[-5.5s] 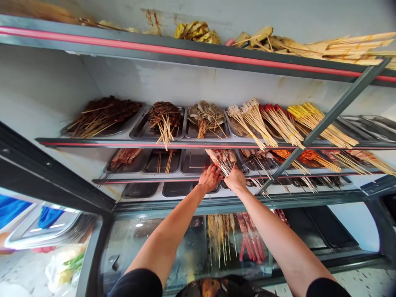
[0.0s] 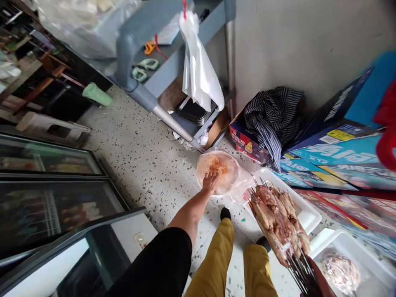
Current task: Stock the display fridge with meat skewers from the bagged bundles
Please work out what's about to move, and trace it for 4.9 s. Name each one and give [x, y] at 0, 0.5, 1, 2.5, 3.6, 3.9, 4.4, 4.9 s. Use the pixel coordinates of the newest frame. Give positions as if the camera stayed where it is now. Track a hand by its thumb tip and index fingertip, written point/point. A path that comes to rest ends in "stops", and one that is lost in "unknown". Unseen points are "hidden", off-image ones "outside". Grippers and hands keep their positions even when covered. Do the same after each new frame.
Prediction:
bundle of large raw meat skewers: hidden [278, 205] [269, 207] [217, 185] [235, 188] [247, 205] [282, 225] hidden
clear stained plastic bag: [217, 168] [209, 164] [216, 169] [208, 158] [227, 165] [249, 174] [292, 223] [342, 245]
left hand: [215, 181]/[219, 174] [201, 159]/[201, 159] [210, 166]/[203, 160] [198, 148]/[202, 146] [220, 155]/[215, 165] [254, 173]/[253, 179] [317, 289]/[318, 292] outside

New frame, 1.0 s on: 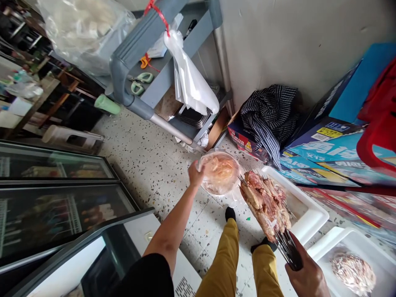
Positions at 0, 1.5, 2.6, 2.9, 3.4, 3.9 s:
bundle of large raw meat skewers: [267, 206] [217, 185] [234, 188] [246, 204] [281, 224] hidden
clear stained plastic bag: [215, 170] [207, 159] [224, 165] [244, 174] [289, 221] [340, 244]
left hand: [209, 167]/[202, 161] [196, 150]/[200, 148] [216, 156]/[213, 166] [247, 173]/[249, 179] [313, 287]/[315, 290] outside
right hand: [288, 257]/[288, 232] [239, 217]/[232, 197] [255, 227]/[245, 211] [263, 248]/[253, 224] [296, 290]/[288, 276] unknown

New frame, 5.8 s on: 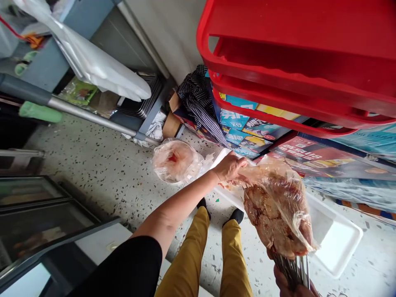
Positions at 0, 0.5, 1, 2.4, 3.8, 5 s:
bundle of large raw meat skewers: hidden hidden [294, 214] hidden [229, 184] [229, 184]
clear stained plastic bag: [277, 196] [285, 202] [291, 201] hidden [227, 181] [227, 181]
left hand: [251, 178]/[245, 168] [244, 163]/[248, 164] [248, 204]/[251, 204] [230, 194]/[234, 199] [235, 209]/[237, 203] [251, 229]/[251, 225]

